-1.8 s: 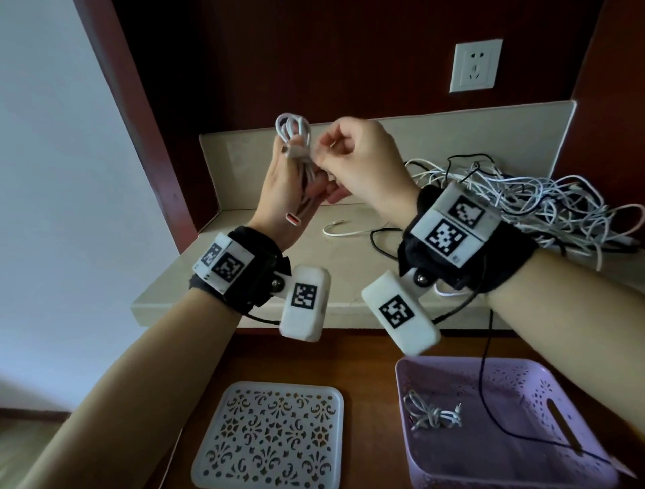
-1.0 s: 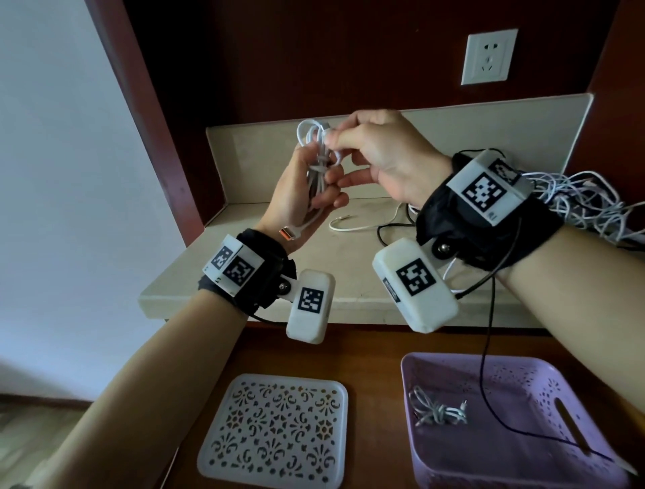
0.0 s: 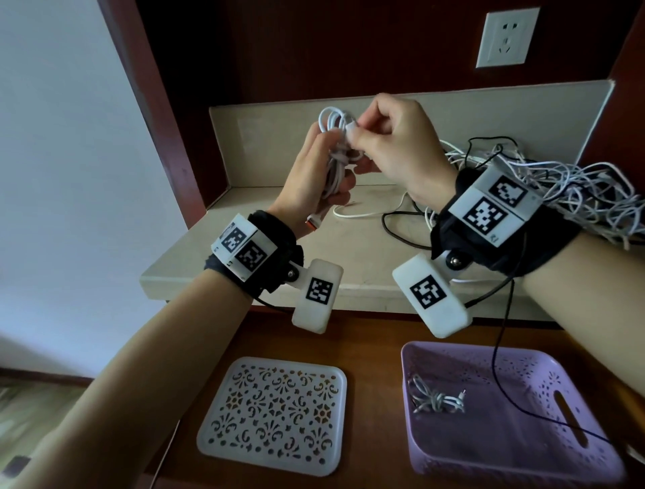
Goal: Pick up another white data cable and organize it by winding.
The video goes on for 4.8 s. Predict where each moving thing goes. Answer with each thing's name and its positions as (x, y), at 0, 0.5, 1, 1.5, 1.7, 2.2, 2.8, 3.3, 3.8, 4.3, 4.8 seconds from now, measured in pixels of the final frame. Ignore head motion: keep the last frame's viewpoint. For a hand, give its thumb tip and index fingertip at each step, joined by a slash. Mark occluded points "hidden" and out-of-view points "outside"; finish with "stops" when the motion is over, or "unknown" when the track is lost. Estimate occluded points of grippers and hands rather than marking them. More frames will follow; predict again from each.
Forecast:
white data cable: (339, 155) (336, 153) (347, 163) (336, 159) (337, 166) (343, 184) (349, 191) (366, 185) (399, 221) (431, 257) (484, 310)
left hand: (339, 137)/(351, 135) (330, 138)/(346, 125) (345, 148)/(358, 136) (337, 149)/(348, 149) (340, 152)/(349, 153) (351, 157)/(367, 170) (332, 157)/(345, 162) (299, 175)/(320, 183) (369, 206)/(379, 216) (436, 279)/(429, 279) (493, 311)/(479, 318)
right hand: (346, 126)/(357, 132) (343, 129)/(352, 129) (353, 149)/(363, 146) (346, 140)/(359, 134) (338, 150)/(349, 129) (334, 154)/(335, 151) (359, 166)/(360, 164) (391, 177)/(384, 177) (420, 207)/(428, 197) (441, 242)/(451, 233) (504, 294)/(513, 288)

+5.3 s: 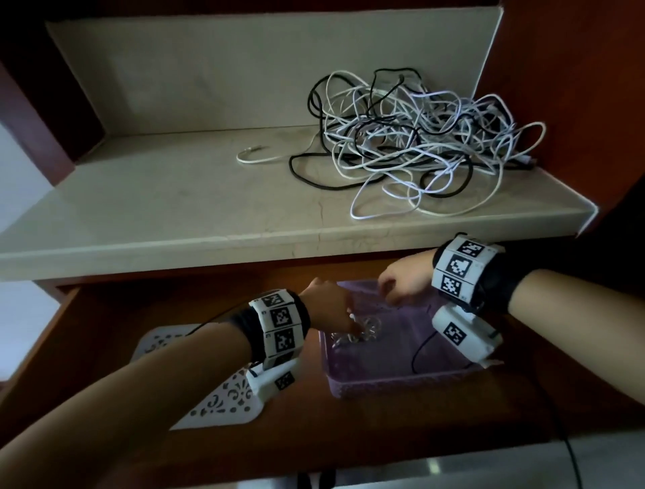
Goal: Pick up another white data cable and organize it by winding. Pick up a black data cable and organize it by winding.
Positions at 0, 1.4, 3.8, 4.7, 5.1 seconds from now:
white data cable: (361, 325) (372, 344) (363, 335) hidden hidden
black data cable: (389, 89) (389, 89) (392, 89) outside outside
left hand: (365, 328)/(356, 317) (347, 324)/(343, 321) (364, 112)/(354, 115) outside unknown
right hand: (384, 303)/(382, 299) (375, 332)/(370, 310) (442, 104)/(435, 107) outside outside

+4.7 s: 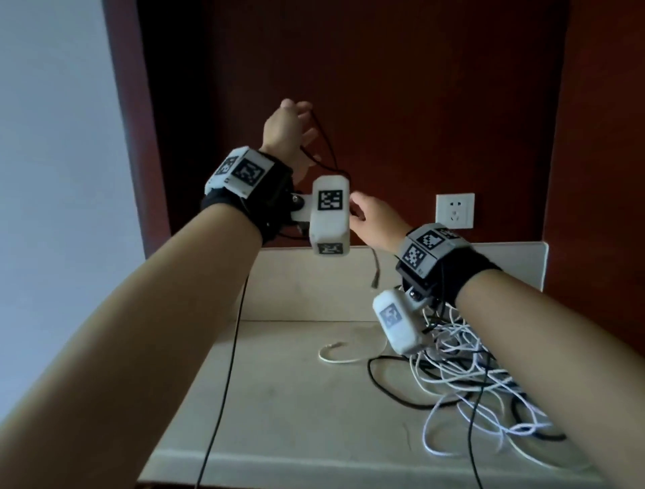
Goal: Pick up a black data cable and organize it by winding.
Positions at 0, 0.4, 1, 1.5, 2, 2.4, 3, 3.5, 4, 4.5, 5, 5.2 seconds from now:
black data cable: (328, 156) (255, 143) (263, 225) (281, 170) (268, 161) (256, 246) (289, 318) (268, 301) (254, 293) (221, 305) (221, 288) (209, 288)
left hand: (290, 104)/(315, 102) (171, 66)/(185, 69) (140, 219)/(155, 219) (251, 167)/(243, 177) (235, 106)/(234, 103) (197, 151)/(188, 155) (275, 336)/(293, 394) (229, 256)/(265, 265) (208, 252)/(210, 256) (118, 247)/(108, 245) (172, 230)/(188, 245) (168, 219)/(169, 241)
right hand: (350, 215)/(341, 211) (314, 181)/(297, 189) (336, 212)/(334, 228) (310, 203)/(297, 205) (277, 280)/(262, 291) (313, 290)/(326, 310) (317, 285)/(324, 299) (277, 338)/(252, 319) (300, 331)/(311, 287) (331, 370)/(334, 387) (197, 347)/(206, 300) (205, 384)/(219, 396)

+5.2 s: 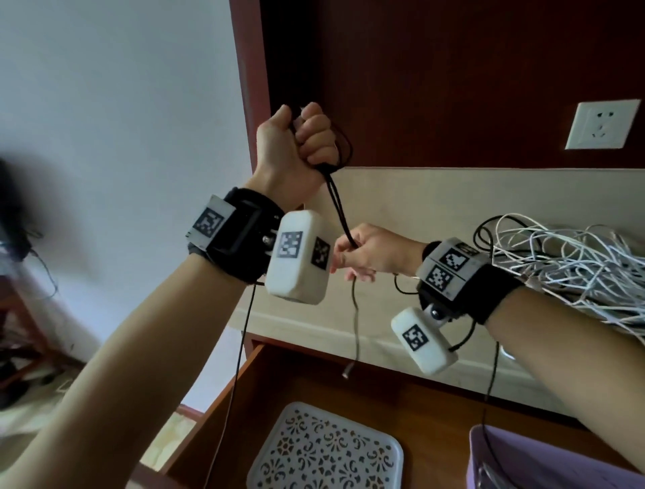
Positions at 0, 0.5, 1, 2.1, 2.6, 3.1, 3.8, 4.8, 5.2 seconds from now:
black data cable: (331, 176) (381, 247) (393, 244) (425, 305) (407, 265) (401, 275) (415, 269) (437, 257) (427, 273)
left hand: (296, 108)/(306, 121) (388, 228)/(406, 275) (368, 214)/(395, 232) (432, 284)/(439, 325) (390, 242)/(423, 271) (396, 246)/(398, 265) (412, 258)/(429, 270) (439, 237)/(449, 256) (444, 249)/(451, 261)
right hand: (322, 263)/(334, 273) (405, 233)/(403, 232) (417, 239)/(410, 235) (434, 282)/(419, 286) (427, 278)/(399, 241) (410, 264)/(411, 265) (416, 279)/(431, 293) (444, 258)/(443, 263) (432, 272)/(430, 278)

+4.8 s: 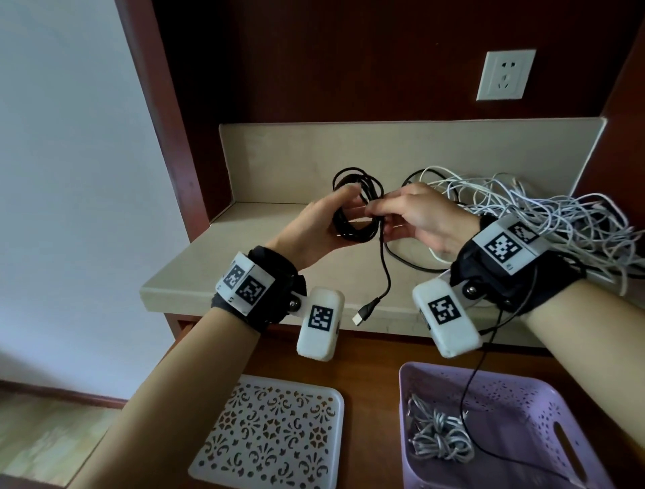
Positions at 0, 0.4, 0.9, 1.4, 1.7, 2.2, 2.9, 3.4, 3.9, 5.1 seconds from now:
black data cable: (358, 209) (349, 226) (345, 228) (340, 228) (324, 246) (316, 261) (323, 259) (337, 239) (347, 229) (361, 238)
left hand: (358, 187)/(369, 207) (364, 200)/(371, 211) (335, 178)/(346, 206) (332, 180)/(344, 208) (335, 198)/(349, 226) (344, 209)/(335, 241) (333, 192)/(334, 230) (326, 181)/(336, 219) (360, 204)/(363, 217) (349, 235)/(343, 236)
right hand: (364, 209)/(363, 215) (354, 225)/(353, 231) (348, 224)/(344, 232) (340, 233)/(353, 220) (365, 208)/(359, 213) (349, 232)/(338, 200) (364, 201)/(378, 185) (321, 253)/(339, 261) (328, 252)/(333, 252) (344, 269)/(364, 256)

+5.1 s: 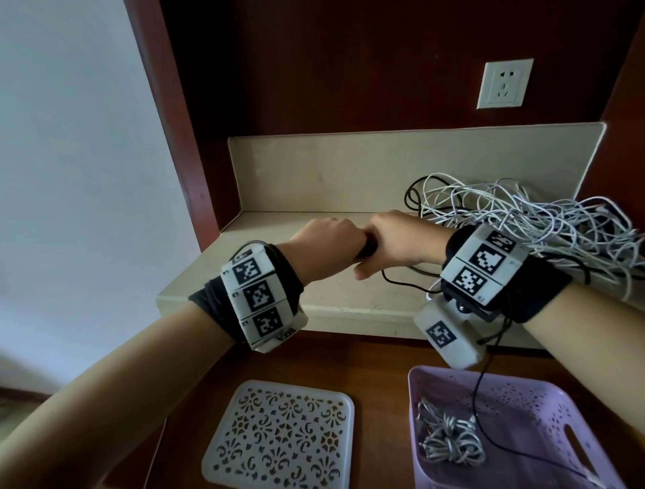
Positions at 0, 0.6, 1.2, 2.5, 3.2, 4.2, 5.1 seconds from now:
black data cable: (368, 245) (371, 246) (382, 247) (331, 206) (366, 280) (379, 213) (370, 244)
left hand: (357, 242)/(350, 244) (372, 268)/(362, 258) (378, 251)/(363, 267) (308, 196)/(315, 223) (358, 250)/(338, 268) (372, 182)/(357, 222) (359, 224)/(352, 249)
right hand: (352, 275)/(371, 262) (372, 252)/(396, 257) (377, 237)/(406, 243) (367, 209)/(359, 226) (386, 231)/(388, 235) (364, 263)/(372, 262) (355, 227)/(351, 224)

